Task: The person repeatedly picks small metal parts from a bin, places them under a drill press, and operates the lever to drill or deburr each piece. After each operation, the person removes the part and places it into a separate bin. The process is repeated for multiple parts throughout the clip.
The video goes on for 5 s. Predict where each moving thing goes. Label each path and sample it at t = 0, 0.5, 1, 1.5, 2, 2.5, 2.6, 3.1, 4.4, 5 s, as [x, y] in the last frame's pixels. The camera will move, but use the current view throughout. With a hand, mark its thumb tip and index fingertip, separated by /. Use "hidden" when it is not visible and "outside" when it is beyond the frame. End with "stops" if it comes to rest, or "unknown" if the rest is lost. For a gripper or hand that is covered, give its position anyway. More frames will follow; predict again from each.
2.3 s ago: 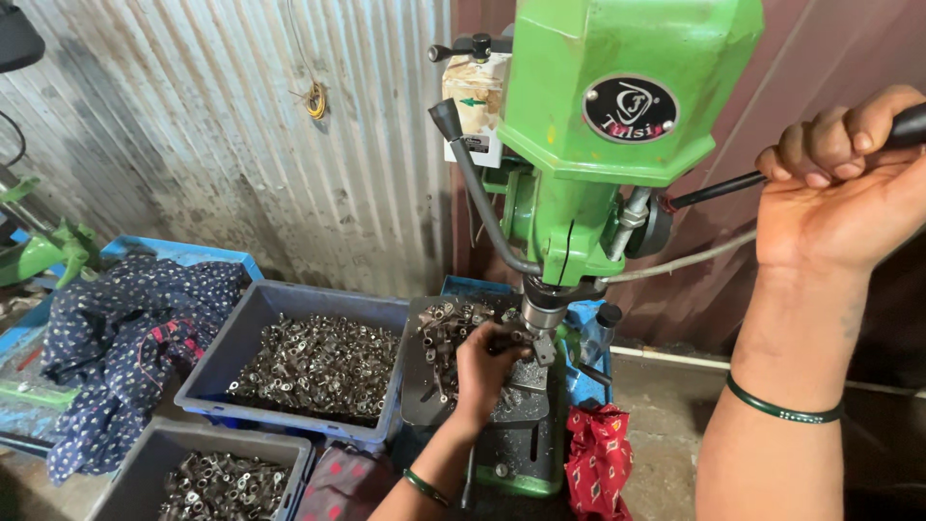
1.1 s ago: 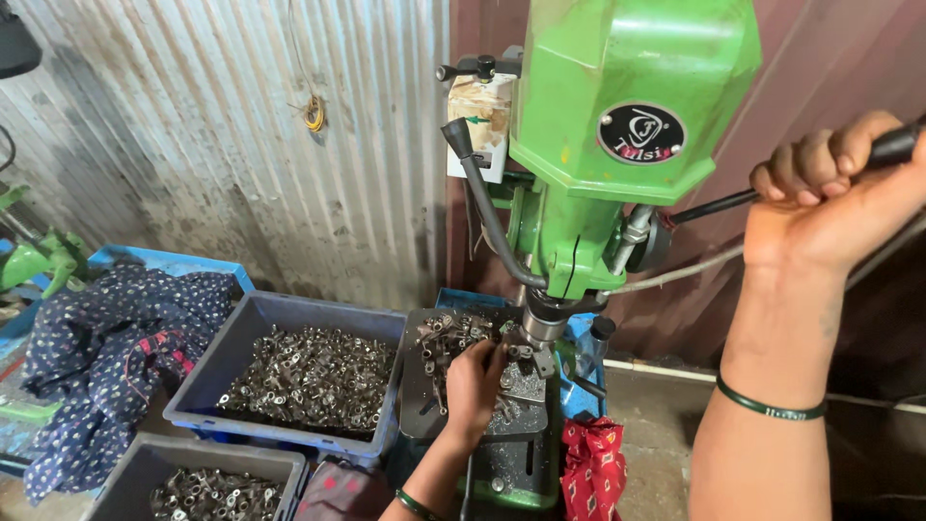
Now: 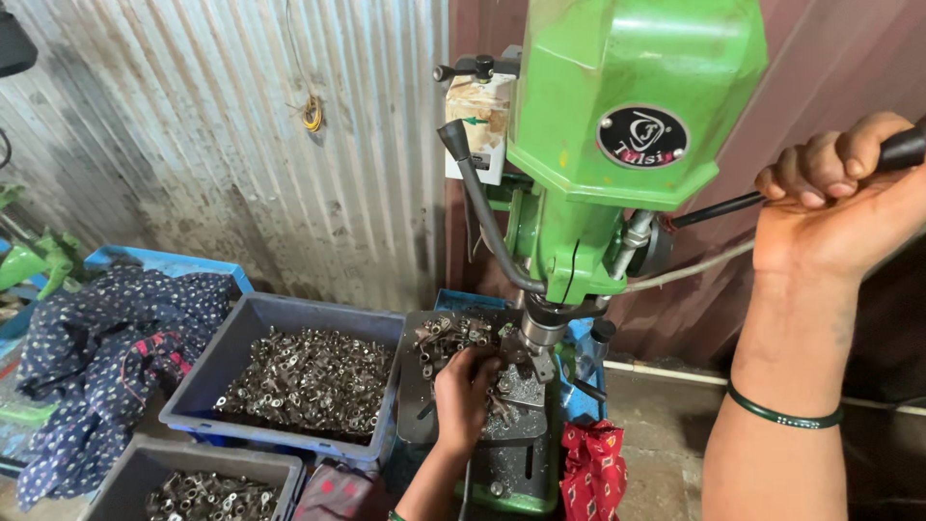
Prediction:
black drill press feed lever: [793, 187] [787, 238] [776, 331] [788, 192] [787, 196] [785, 200] [789, 198] [789, 219] [784, 177] [766, 328]
small metal ring parts: [498, 357] [509, 355] [499, 340] [424, 345] hidden hidden hidden hidden hidden hidden
left hand: [493, 360]/[491, 349] [513, 362]/[506, 352] [509, 359]/[500, 338] [452, 363]/[441, 347] [494, 411]/[509, 397] [506, 369]/[502, 349] [510, 362]/[507, 345] [518, 366]/[507, 343] [509, 363]/[505, 350] [511, 359]/[507, 345]
right hand: outside/[856, 198] [902, 241]/[851, 269] [916, 387]/[805, 377] outside/[859, 200] [920, 165]/[849, 211] outside/[861, 203] outside/[860, 202] outside/[849, 242] outside/[849, 171] [880, 394]/[789, 389]

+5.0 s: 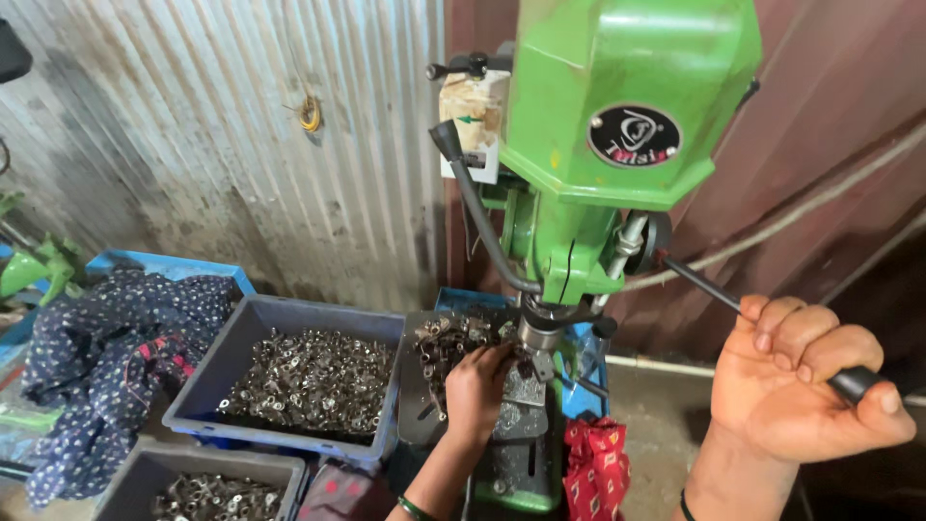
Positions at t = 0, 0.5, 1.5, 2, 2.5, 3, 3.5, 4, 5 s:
black drill press feed lever: [771, 326] [791, 278] [786, 186] [787, 187] [795, 196] [790, 195] [779, 292] [770, 320] [787, 191]
small metal ring parts: [514, 352] [516, 353] [445, 333] hidden hidden hidden hidden hidden hidden
small metal ring parts: hidden hidden hidden [489, 346] [507, 349] [501, 353] [503, 347] [458, 341] hidden
left hand: [513, 359]/[508, 345] [518, 362]/[514, 348] [452, 339]/[451, 322] [501, 365]/[493, 339] [513, 364]/[499, 351] [510, 363]/[496, 356] [519, 357]/[498, 344] [470, 340]/[460, 329] [512, 366]/[507, 355]
right hand: [889, 392]/[795, 388] outside/[841, 309] outside/[842, 203] outside/[850, 202] outside/[852, 213] outside/[852, 211] outside/[817, 339] [916, 375]/[804, 364] outside/[842, 208]

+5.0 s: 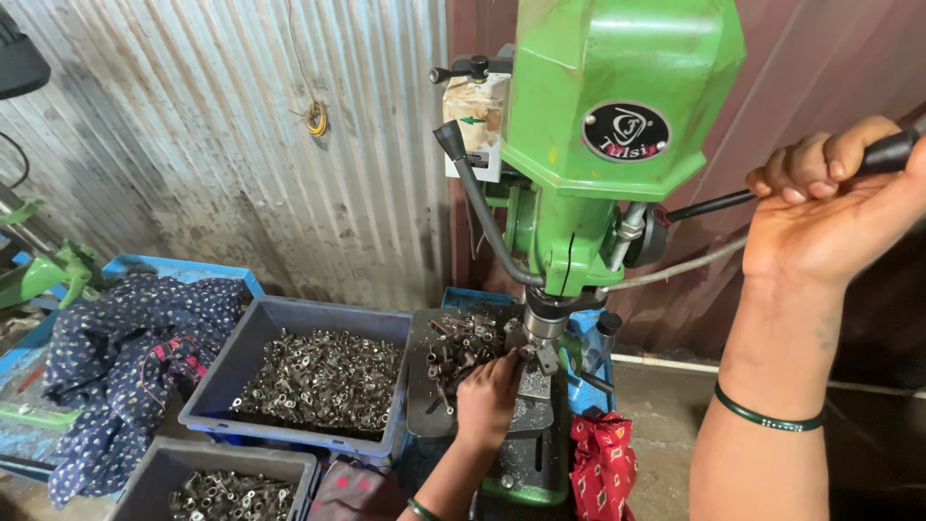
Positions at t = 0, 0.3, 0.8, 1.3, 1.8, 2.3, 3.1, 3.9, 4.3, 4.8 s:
black drill press feed lever: [786, 185] [774, 276] [766, 316] [780, 184] [783, 185] [782, 185] [784, 226] [765, 315] [781, 169] [792, 224]
left hand: [519, 362]/[513, 352] [514, 351]/[513, 339] [514, 356]/[514, 342] [422, 341]/[404, 317] [472, 368]/[456, 345] [509, 362]/[505, 347] [518, 356]/[515, 339] [513, 355]/[513, 340] [507, 343]/[505, 351] [517, 359]/[512, 346]
right hand: outside/[840, 201] [917, 316]/[812, 326] [898, 378]/[799, 369] [918, 133]/[852, 175] outside/[843, 199] outside/[834, 207] outside/[827, 262] [901, 382]/[800, 364] outside/[847, 181] outside/[847, 259]

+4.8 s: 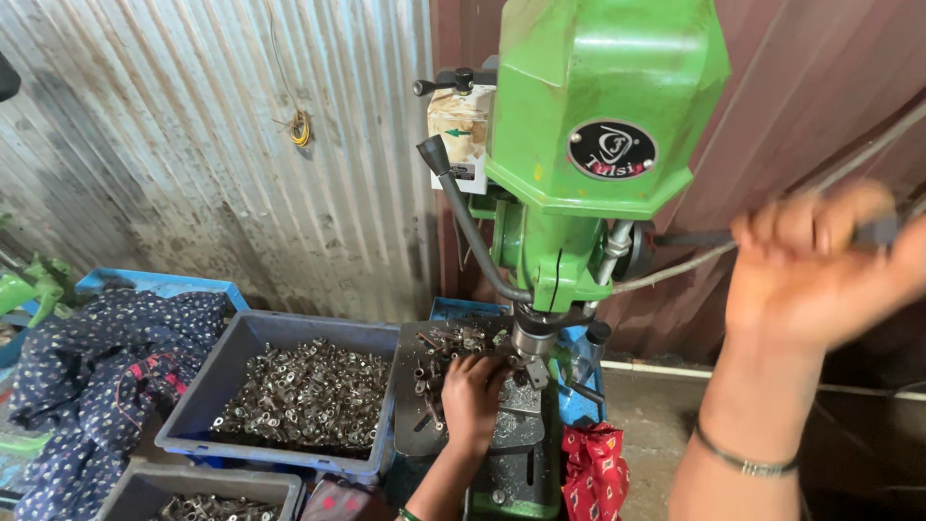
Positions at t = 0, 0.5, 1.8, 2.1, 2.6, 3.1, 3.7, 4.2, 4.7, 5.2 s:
black drill press feed lever: [774, 236] [755, 331] [772, 192] [771, 193] [773, 231] [755, 329] [768, 189] [751, 328] [754, 177] [770, 255]
left hand: [506, 371]/[500, 358] [503, 368]/[492, 344] [496, 384]/[495, 356] [492, 374]/[489, 348] [508, 376]/[500, 353] [505, 374]/[499, 354] [497, 360]/[494, 362] [497, 358]/[495, 367] [485, 373]/[483, 366] [496, 376]/[492, 360]
right hand: outside/[829, 270] [892, 398]/[791, 381] [909, 137]/[855, 186] [909, 138]/[852, 184] [918, 203]/[858, 246] [864, 390]/[806, 400] [899, 140]/[859, 185] [899, 375]/[821, 384] [895, 113]/[829, 152] [901, 260]/[838, 284]

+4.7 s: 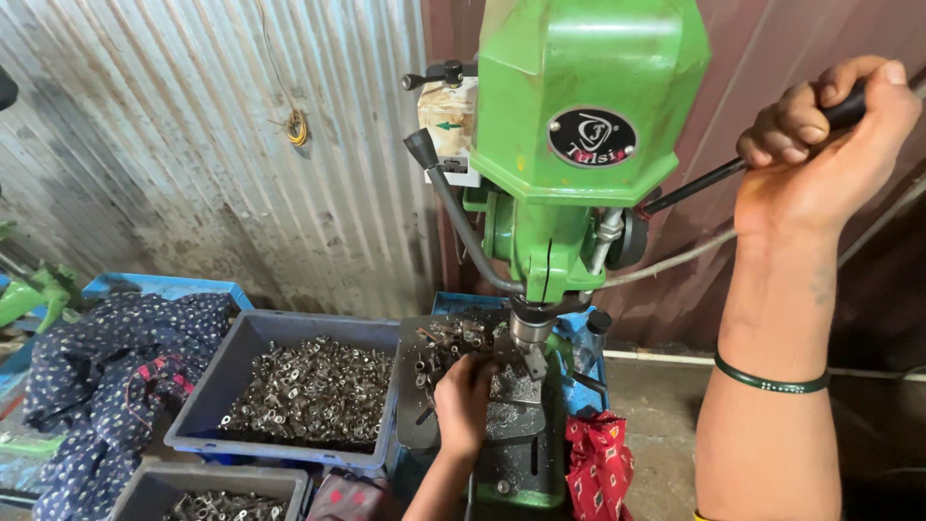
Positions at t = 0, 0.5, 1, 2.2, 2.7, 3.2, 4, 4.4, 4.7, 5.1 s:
black drill press feed lever: [752, 159] [769, 238] [767, 233] [757, 318] [762, 153] [765, 160] [762, 165] [761, 166] [759, 167] [764, 182]
small metal ring parts: hidden hidden hidden hidden hidden hidden [472, 352] [474, 346] [495, 362] [507, 357]
left hand: [489, 365]/[486, 358] [499, 367]/[495, 351] [504, 370]/[500, 357] [501, 362]/[488, 338] [430, 351]/[421, 339] [484, 367]/[491, 348] [494, 352]/[486, 351] [495, 338]/[489, 341] [505, 367]/[496, 359] [508, 363]/[503, 350]
right hand: [894, 89]/[828, 131] [902, 238]/[839, 265] [882, 205]/[839, 240] [886, 358]/[821, 364] [900, 90]/[830, 130] [913, 101]/[831, 146] [915, 100]/[832, 149] [911, 101]/[831, 149] [910, 103]/[825, 152] [910, 137]/[829, 182]

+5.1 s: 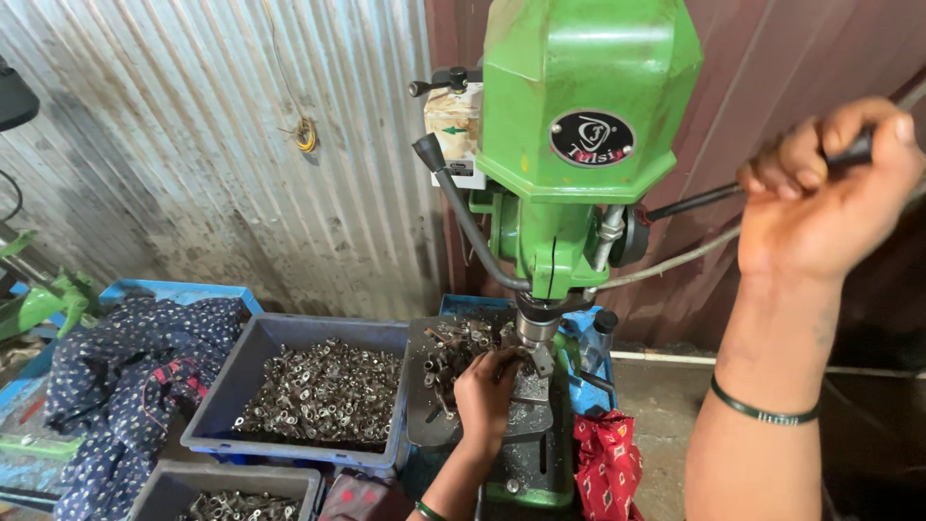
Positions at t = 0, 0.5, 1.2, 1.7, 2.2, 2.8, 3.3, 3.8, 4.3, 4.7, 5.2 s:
black drill press feed lever: [762, 181] [747, 304] [745, 144] [760, 168] [749, 306] [755, 146] [759, 145] [758, 149] [765, 167] [749, 305] [766, 208]
left hand: [515, 364]/[510, 351] [514, 361]/[510, 348] [505, 346]/[500, 361] [510, 372]/[505, 360] [505, 363]/[495, 340] [450, 354]/[442, 343] [488, 378]/[486, 370] [500, 352]/[496, 344] [506, 367]/[503, 356] [502, 361]/[499, 354] [509, 347]/[500, 357]
right hand: [903, 134]/[826, 179] [870, 348]/[805, 363] [889, 63]/[816, 110] [907, 115]/[827, 157] [873, 356]/[808, 361] [892, 81]/[821, 122] [893, 92]/[821, 127] [914, 76]/[822, 122] [925, 124]/[837, 169] [871, 358]/[805, 365] [914, 177]/[836, 207]

